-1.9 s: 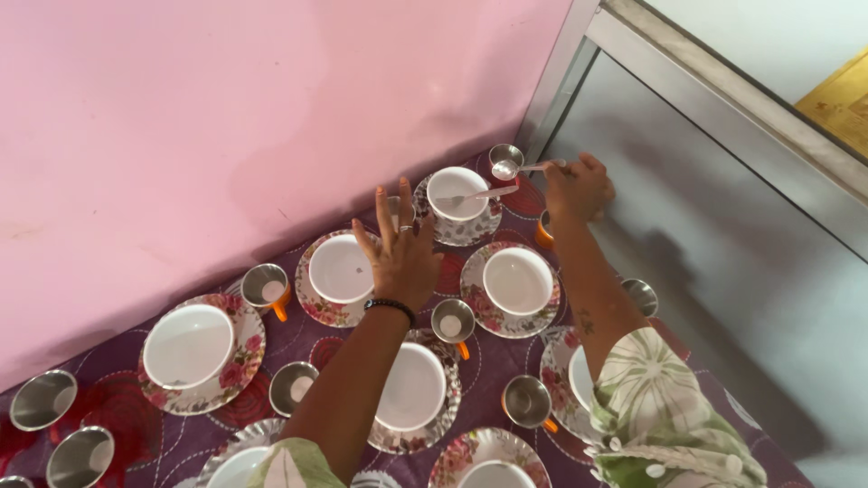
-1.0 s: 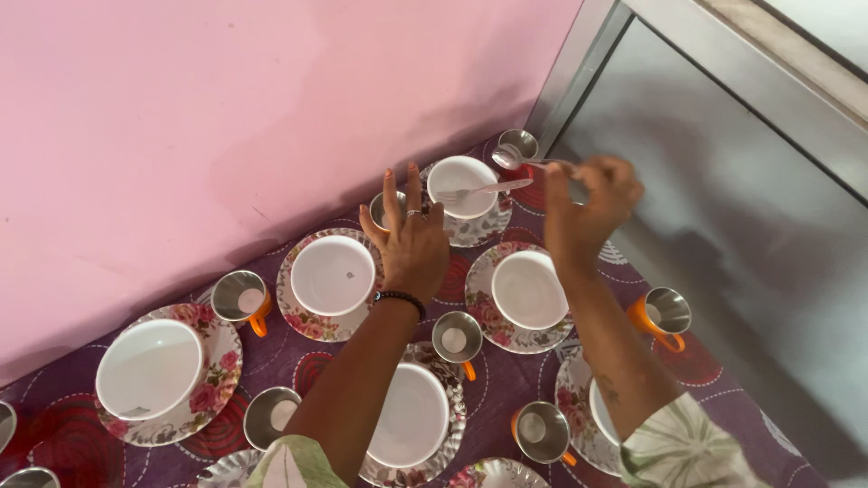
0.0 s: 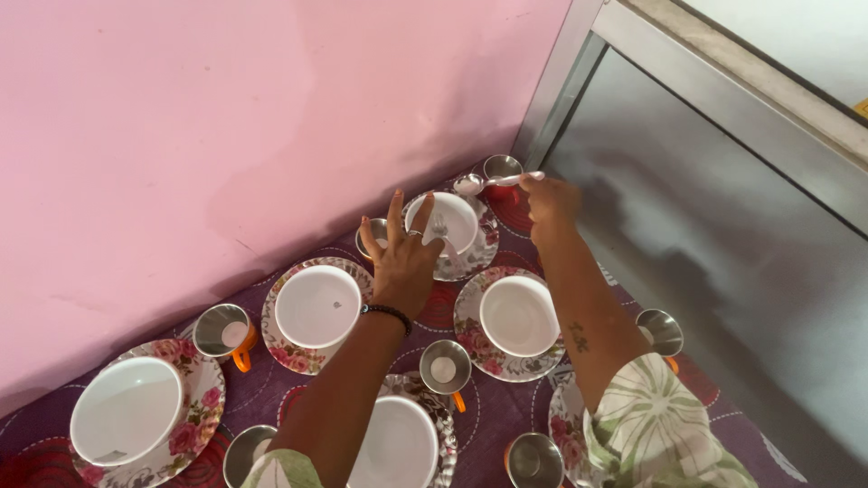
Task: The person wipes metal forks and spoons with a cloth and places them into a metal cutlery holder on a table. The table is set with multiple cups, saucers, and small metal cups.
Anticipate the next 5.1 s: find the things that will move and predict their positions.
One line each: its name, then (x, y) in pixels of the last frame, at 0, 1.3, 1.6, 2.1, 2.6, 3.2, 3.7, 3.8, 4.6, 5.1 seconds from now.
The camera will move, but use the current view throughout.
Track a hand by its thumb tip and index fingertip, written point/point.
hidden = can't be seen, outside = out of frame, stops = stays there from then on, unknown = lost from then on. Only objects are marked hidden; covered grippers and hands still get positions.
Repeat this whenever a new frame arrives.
metal spoon: (496, 180) (487, 196) (486, 200) (490, 196) stops
metal fork: (446, 241) (435, 246) (430, 243) (434, 235) (418, 230) (429, 230) stops
left hand: (426, 259)/(434, 258) (412, 246)/(423, 249) (404, 230)/(399, 240) (433, 243)/(403, 244) (400, 234)/(391, 249) (404, 232)/(391, 247) (398, 233)/(385, 242) (395, 234)/(382, 238) (431, 271)/(393, 219) (454, 361)/(406, 230)
right hand: (523, 178)/(527, 184) (499, 192)/(497, 205) (494, 199)/(494, 211) (504, 195)/(502, 214) (505, 189)/(508, 206) (504, 187)/(515, 200) (499, 186)/(518, 196) (498, 188)/(519, 197) (460, 203)/(493, 161) (420, 278)/(475, 191)

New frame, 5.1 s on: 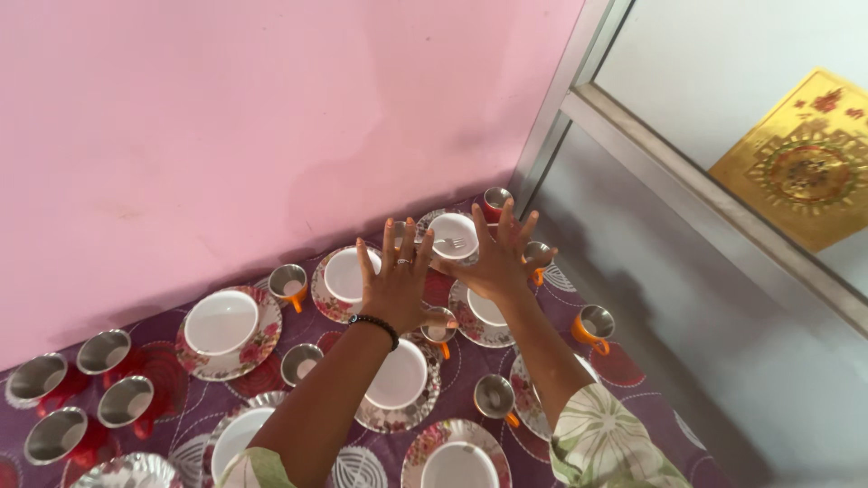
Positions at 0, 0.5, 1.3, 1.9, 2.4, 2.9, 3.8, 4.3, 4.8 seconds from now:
left hand: (451, 330)/(426, 231) (425, 417)/(394, 282) outside outside outside outside outside outside outside
right hand: (432, 267)/(477, 211) (418, 338)/(474, 258) outside outside outside outside outside outside outside

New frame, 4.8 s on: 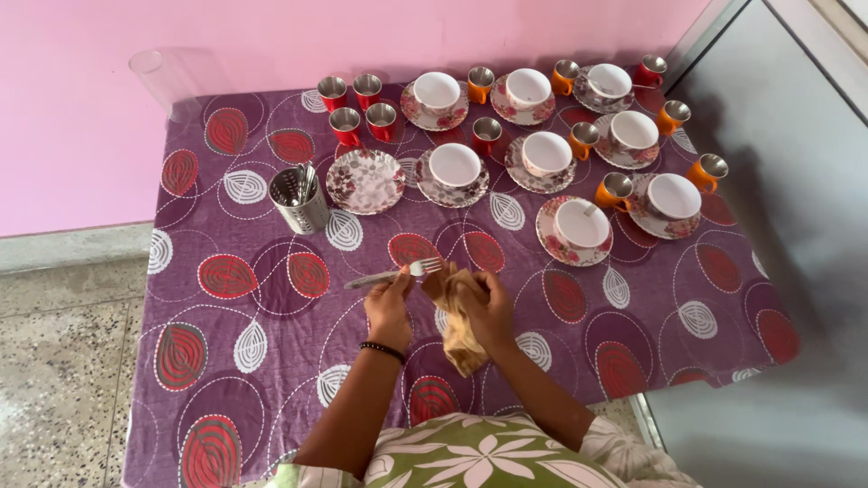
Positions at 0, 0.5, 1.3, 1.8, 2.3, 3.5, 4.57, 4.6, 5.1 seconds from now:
metal fork: (393, 274) (412, 297) (416, 301) (409, 289) (417, 302) (411, 291) (450, 297) (455, 292) (457, 261)
tan cloth: (458, 319) (453, 293) (448, 279) (469, 282) (460, 285) (439, 258) (462, 285) (462, 288) (445, 279)
left hand: (404, 270)/(405, 273) (434, 283)/(432, 273) (434, 287)/(426, 275) (420, 280)/(421, 275) (438, 286)/(431, 274) (433, 277)/(419, 264) (456, 309)/(455, 289) (452, 304)/(455, 291) (451, 303)/(447, 305)
right hand: (460, 287)/(466, 282) (450, 277)/(465, 274) (451, 268)/(465, 254) (498, 253)/(495, 242) (463, 261)/(473, 253) (453, 266)/(446, 258) (484, 252)/(473, 248) (485, 251)/(473, 250) (459, 261)/(453, 259)

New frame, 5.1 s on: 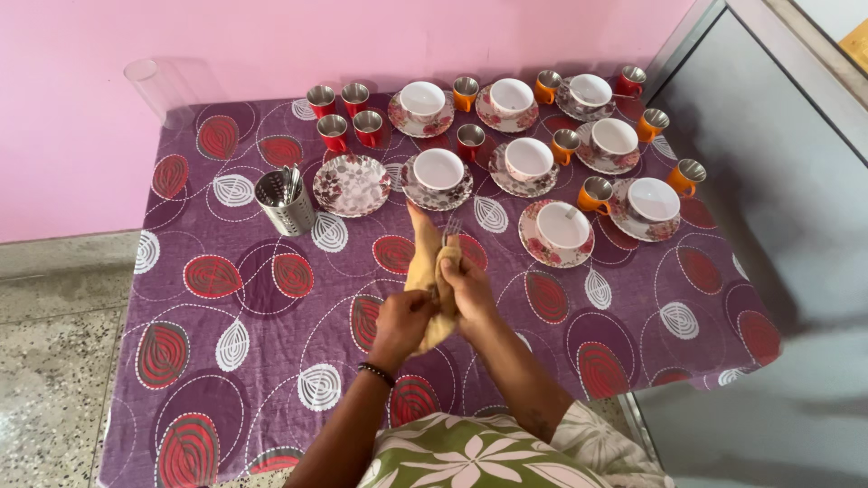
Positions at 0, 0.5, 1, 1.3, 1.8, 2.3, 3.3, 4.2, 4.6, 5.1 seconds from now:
metal fork: (442, 260) (404, 272) (422, 258) (434, 247) (450, 279) (441, 244) (431, 287) (437, 251) (451, 243) (406, 276)
tan cloth: (430, 278) (430, 303) (463, 279) (426, 281) (462, 274) (431, 295) (440, 260) (468, 246) (436, 281) (438, 319)
left hand: (436, 301)/(433, 304) (403, 258)/(398, 251) (386, 270)/(380, 270) (426, 293)/(417, 297) (435, 303)/(427, 301) (426, 288)/(420, 289) (428, 303)/(421, 300) (419, 295)/(417, 304) (435, 305)/(430, 296) (402, 260)/(393, 250)
right hand: (444, 260)/(438, 258) (421, 293)/(420, 285) (469, 241)/(465, 241) (436, 262)/(431, 261) (480, 242)/(473, 239) (448, 269)/(436, 263) (455, 233)/(461, 231) (502, 217)/(491, 213) (443, 271)/(441, 261) (432, 300)/(427, 289)

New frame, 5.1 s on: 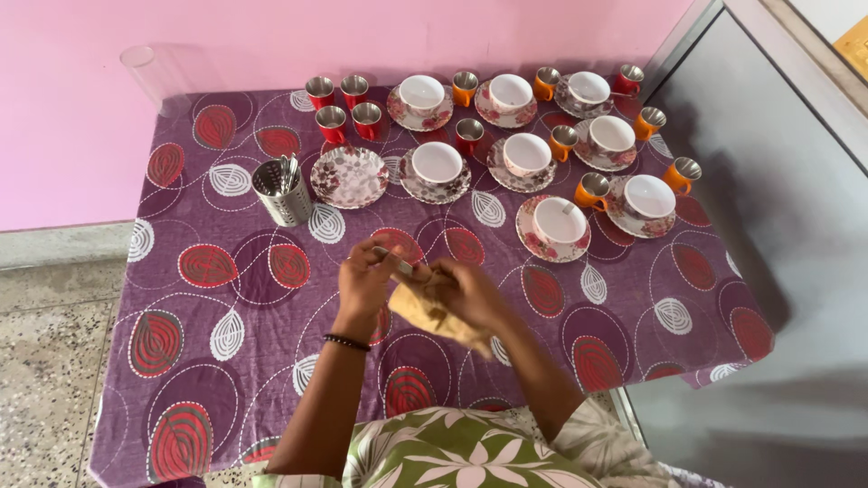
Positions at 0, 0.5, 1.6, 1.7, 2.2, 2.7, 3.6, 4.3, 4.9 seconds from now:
metal fork: (403, 267) (418, 266) (433, 286) (433, 292) (437, 269) (443, 295) (434, 267) (411, 273) (399, 275)
tan cloth: (434, 310) (460, 265) (438, 281) (451, 278) (476, 265) (453, 275) (434, 281) (437, 319) (467, 255)
left hand: (399, 251)/(390, 240) (403, 274)/(392, 271) (424, 299)/(419, 307) (431, 307)/(425, 314) (423, 300)/(420, 307) (436, 315)/(430, 321) (423, 296)/(418, 300) (406, 257)/(398, 256) (348, 256)/(343, 260)
right hand: (429, 291)/(423, 280) (458, 254)/(459, 237) (450, 248)/(446, 246) (461, 243)/(461, 243) (517, 233)/(501, 224) (465, 241)/(466, 234) (460, 251)/(444, 246) (425, 296)/(418, 280) (490, 233)/(482, 227)

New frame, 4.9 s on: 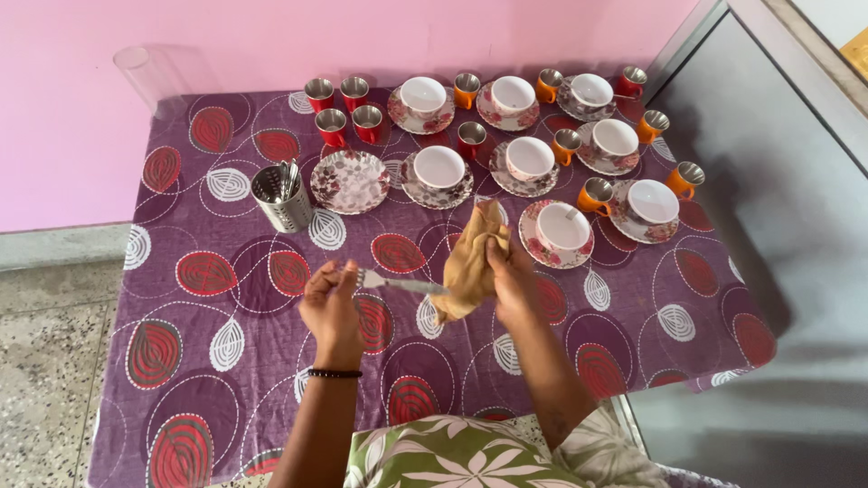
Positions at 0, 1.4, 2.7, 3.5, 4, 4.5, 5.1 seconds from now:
metal fork: (401, 283) (437, 270) (401, 260) (439, 290) (433, 288) (403, 271) (460, 267)
tan cloth: (469, 263) (440, 276) (445, 331) (453, 272) (466, 281) (458, 294) (450, 300)
left hand: (350, 265)/(345, 269) (418, 295)/(410, 302) (404, 258)/(394, 248) (431, 307)/(423, 317) (419, 311)/(414, 326) (393, 305)/(399, 306) (449, 301)/(452, 300)
right hand: (493, 240)/(485, 234) (454, 252)/(450, 251) (419, 301)/(415, 288) (462, 258)/(464, 249) (494, 233)/(494, 234) (429, 290)/(438, 264) (457, 296)/(448, 295)

